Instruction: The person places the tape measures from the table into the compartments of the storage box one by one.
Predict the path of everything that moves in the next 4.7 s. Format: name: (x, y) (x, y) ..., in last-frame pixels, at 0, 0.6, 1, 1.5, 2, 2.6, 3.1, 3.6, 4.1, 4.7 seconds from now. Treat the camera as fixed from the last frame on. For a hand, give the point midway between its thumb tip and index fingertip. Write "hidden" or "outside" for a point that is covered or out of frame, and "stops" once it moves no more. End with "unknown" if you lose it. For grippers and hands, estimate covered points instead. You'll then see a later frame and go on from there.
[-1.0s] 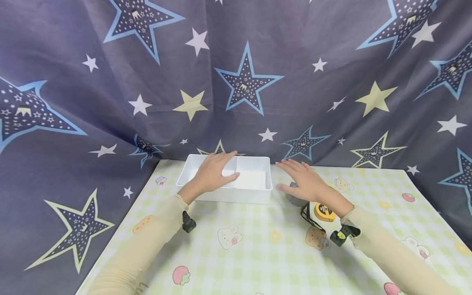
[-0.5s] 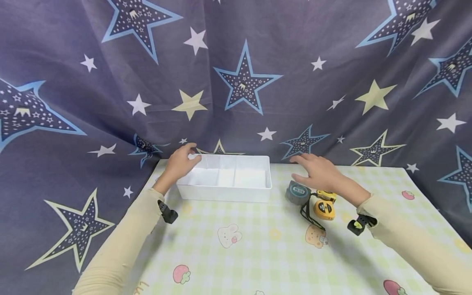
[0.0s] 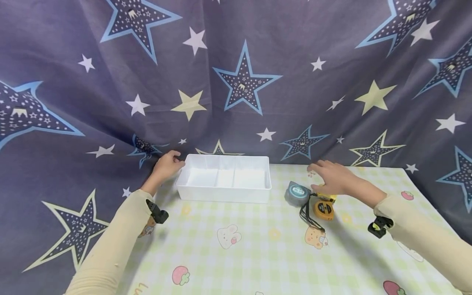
white compartment storage box: (224, 178) (224, 178) (223, 178) (224, 178) (225, 178) (231, 180) (237, 182) stops
left hand: (176, 157) (176, 167) (178, 168) (178, 169) (178, 170) (183, 172) (188, 173) stops
right hand: (302, 178) (309, 192) (311, 202) (310, 208) (312, 211) stops

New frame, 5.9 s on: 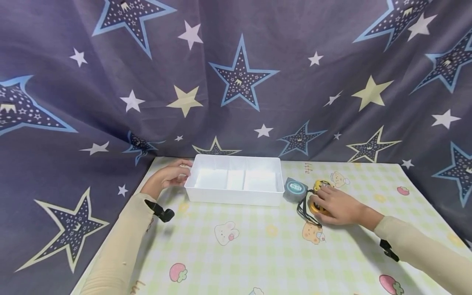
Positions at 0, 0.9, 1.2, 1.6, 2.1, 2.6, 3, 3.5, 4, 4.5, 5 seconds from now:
orange tape measure: (318, 207) (317, 208) (318, 206) (322, 193) (320, 182) (317, 176) (311, 172) (297, 163) (283, 159) (273, 154) (268, 146)
right hand: (305, 206) (304, 207) (305, 204) (310, 190) (309, 179) (306, 174) (299, 169) (286, 161) (273, 158) (263, 153) (259, 145)

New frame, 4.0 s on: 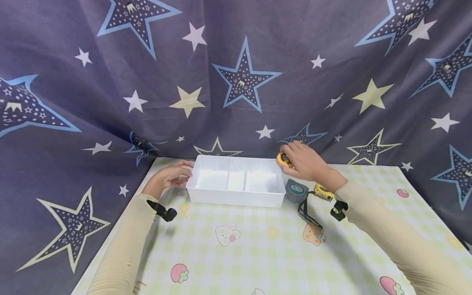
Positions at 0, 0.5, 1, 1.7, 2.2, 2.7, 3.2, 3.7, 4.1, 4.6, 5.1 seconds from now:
orange tape measure: (285, 160) (275, 155) (270, 147) (263, 154) (260, 162) (259, 169) (259, 172) (259, 173) stops
right hand: (275, 159) (265, 154) (260, 146) (254, 154) (250, 161) (248, 167) (249, 170) stops

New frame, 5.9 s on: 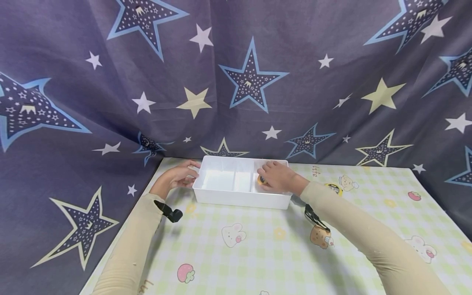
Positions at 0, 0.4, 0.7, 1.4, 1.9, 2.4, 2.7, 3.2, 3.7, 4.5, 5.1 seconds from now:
right hand: (255, 179) (254, 180) (254, 180) (254, 180) (254, 179) (253, 176) (255, 175) (254, 173) (255, 170) (268, 159) (304, 165)

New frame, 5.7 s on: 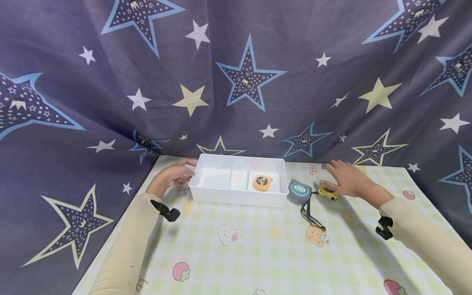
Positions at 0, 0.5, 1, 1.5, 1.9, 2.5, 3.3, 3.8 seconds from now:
right hand: (314, 175) (315, 182) (313, 185) (314, 187) stops

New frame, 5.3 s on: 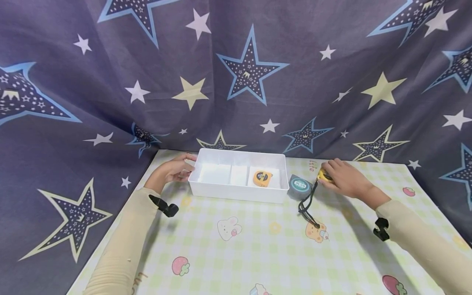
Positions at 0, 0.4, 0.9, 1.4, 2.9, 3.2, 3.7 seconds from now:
yellow tape measure with black strap: (325, 175) (324, 172) (316, 171) (308, 165) (275, 132) (268, 127) (258, 128)
right hand: (314, 175) (313, 171) (303, 170) (296, 164) (263, 131) (256, 127) (247, 129)

